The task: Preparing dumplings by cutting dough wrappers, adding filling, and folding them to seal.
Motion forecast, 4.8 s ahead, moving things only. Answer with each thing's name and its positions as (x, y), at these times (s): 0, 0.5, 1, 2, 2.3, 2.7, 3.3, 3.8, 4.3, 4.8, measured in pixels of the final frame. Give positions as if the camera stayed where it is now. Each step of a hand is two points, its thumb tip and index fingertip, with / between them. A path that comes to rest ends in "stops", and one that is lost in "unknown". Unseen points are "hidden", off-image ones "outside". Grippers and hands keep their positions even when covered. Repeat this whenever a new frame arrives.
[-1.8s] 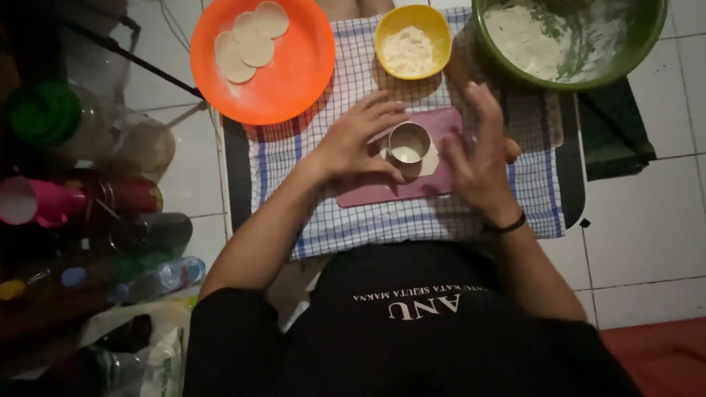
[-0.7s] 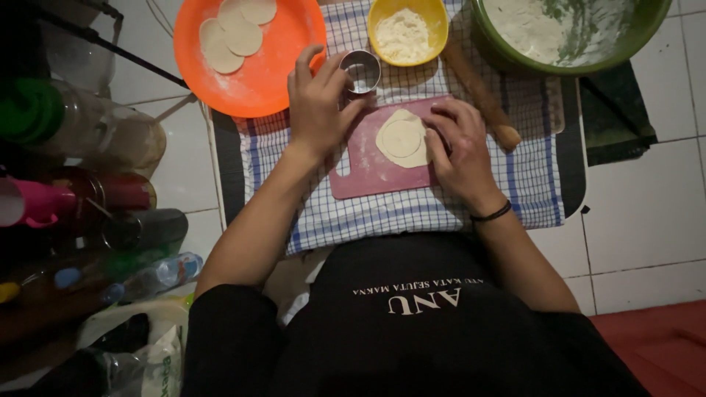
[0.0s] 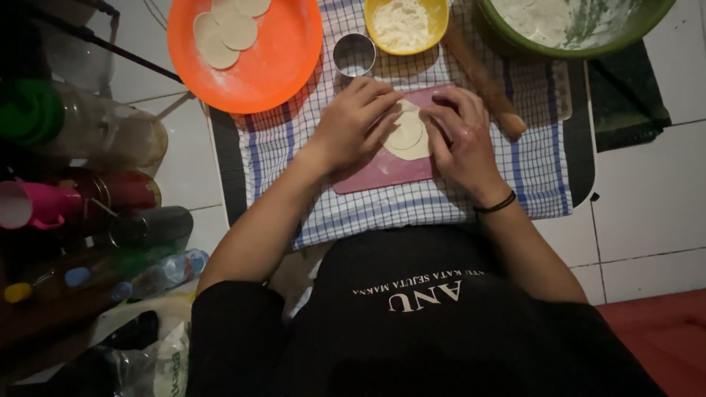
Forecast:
round dough wrapper: (405, 131) (405, 131) (405, 131) (405, 131) (405, 131) (405, 131) (403, 142) (390, 133) (299, 68) outside
dough scrap: (419, 151) (416, 159) (414, 138) (419, 154) (420, 153) (422, 153) (425, 153) (401, 140) stops
left hand: (398, 114)/(403, 97) (401, 121)/(398, 113) (410, 130)/(411, 121) (407, 146)/(401, 122) (406, 146)/(404, 118) (406, 146)/(404, 120) (402, 140)/(401, 125) (397, 130)/(398, 119) (334, 78)/(327, 69) outside
right hand: (424, 123)/(422, 112) (420, 126)/(421, 114) (412, 137)/(418, 117) (407, 143)/(420, 125) (406, 149)/(415, 128) (411, 151)/(414, 129) (412, 145)/(421, 120) (413, 141)/(420, 117) (360, 70)/(351, 60) outside

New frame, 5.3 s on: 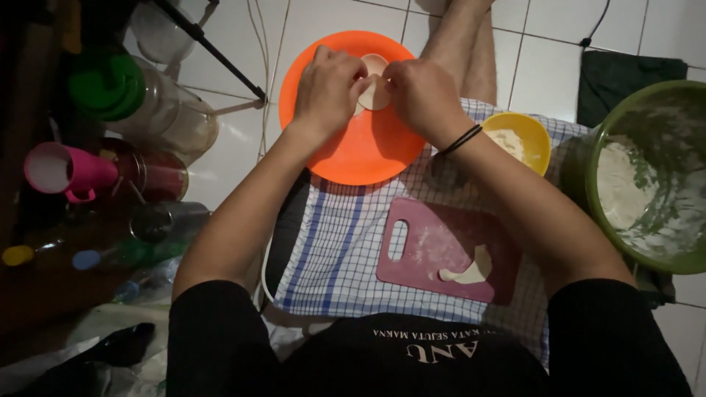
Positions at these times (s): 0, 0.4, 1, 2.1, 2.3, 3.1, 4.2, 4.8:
round dough wrapper: (374, 93) (368, 86) (358, 75) stops
dough scrap: (474, 270) (474, 270) (450, 233) (454, 224) (460, 216) (463, 219) (458, 224) (456, 221)
left hand: (368, 79)/(360, 82) (384, 115)/(381, 112) (417, 245)/(423, 218) (444, 228)/(448, 216) (439, 217)/(448, 214) (446, 223)/(452, 221) (449, 224)/(451, 214) (448, 228)/(442, 214)
right hand: (390, 82)/(392, 84) (416, 120)/(410, 106) (458, 234)/(464, 215) (451, 222)/(450, 214) (460, 222)/(461, 213) (464, 219)/(458, 213) (458, 221)/(457, 219) (444, 227)/(449, 216)

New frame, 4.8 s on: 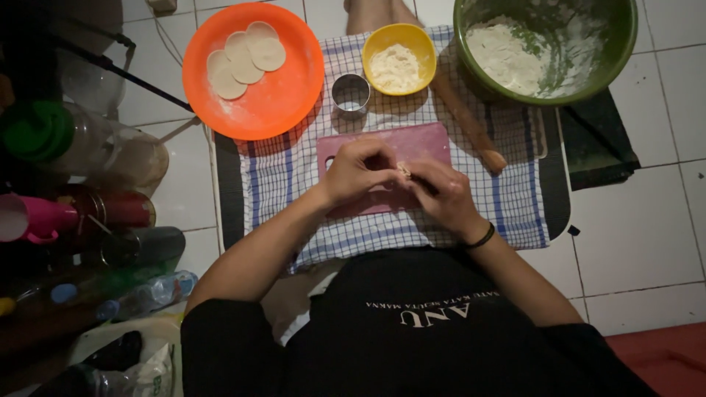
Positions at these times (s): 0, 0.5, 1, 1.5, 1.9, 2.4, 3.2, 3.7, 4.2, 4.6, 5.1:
dough scrap: (404, 170) (408, 174) (403, 179) (410, 169) (410, 163) (413, 166) (410, 164) (408, 163) (415, 174) (418, 165) (421, 168)
left hand: (405, 180)/(397, 168) (396, 157)/(399, 156) stops
right hand: (403, 180)/(404, 168) (396, 180)/(398, 167) (410, 180)/(403, 179) (410, 172)/(403, 165) (407, 172)/(402, 157) (406, 169)/(405, 163) (413, 172)/(407, 163) (404, 171)/(402, 152) (415, 176)/(407, 171) (414, 168)/(408, 161) (409, 170)/(409, 160)

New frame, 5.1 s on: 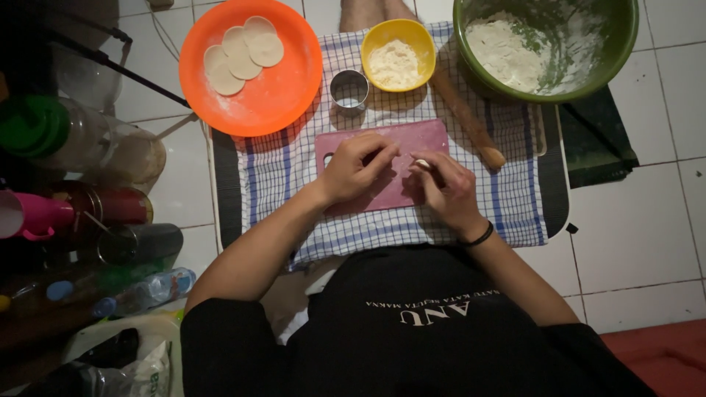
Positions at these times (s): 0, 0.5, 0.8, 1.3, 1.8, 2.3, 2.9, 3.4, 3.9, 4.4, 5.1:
right hand: (410, 167)/(410, 156) (418, 172)/(410, 169) (405, 177)/(406, 161) (407, 175)/(405, 153) (409, 174)/(409, 162) (417, 177)/(409, 178) (408, 172)/(411, 155) (417, 167)/(409, 158) (408, 173)/(405, 155) (417, 171)/(410, 166) (406, 170)/(410, 158)

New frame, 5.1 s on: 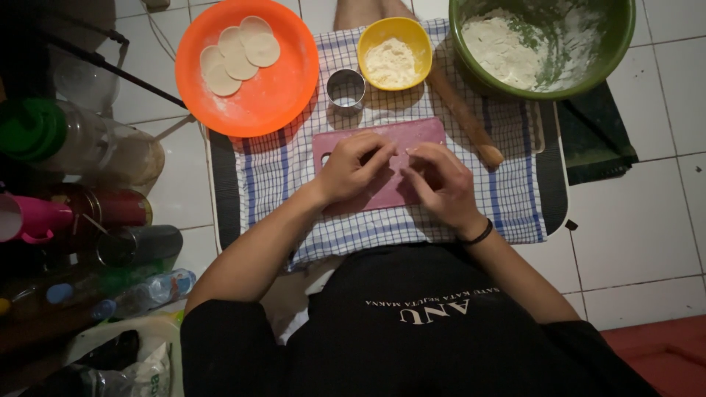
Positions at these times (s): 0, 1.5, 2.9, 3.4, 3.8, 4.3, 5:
dough scrap: hidden hidden hidden (421, 160) (418, 162) (413, 164) (408, 167)
right hand: (404, 168)/(408, 155) (410, 164)/(400, 158) (407, 161)/(407, 154) (424, 155)/(418, 125) (423, 172)/(401, 163) (409, 165)/(408, 148) (398, 175)/(397, 156)

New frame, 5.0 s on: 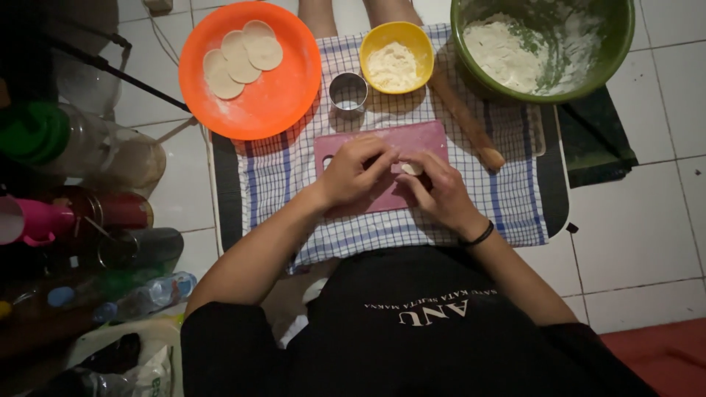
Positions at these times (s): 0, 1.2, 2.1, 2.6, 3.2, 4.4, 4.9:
left hand: (396, 154)/(397, 162) (401, 157)/(398, 166) (401, 160)/(397, 167) (404, 160)/(400, 166) (398, 150)/(400, 158) (382, 140)/(389, 143) (384, 143)/(390, 143)
right hand: (399, 176)/(398, 157) (405, 162)/(403, 144) (405, 176)/(408, 177) (405, 168)/(407, 160) (406, 165)/(399, 146) (404, 176)/(390, 167) (404, 176)/(385, 169)

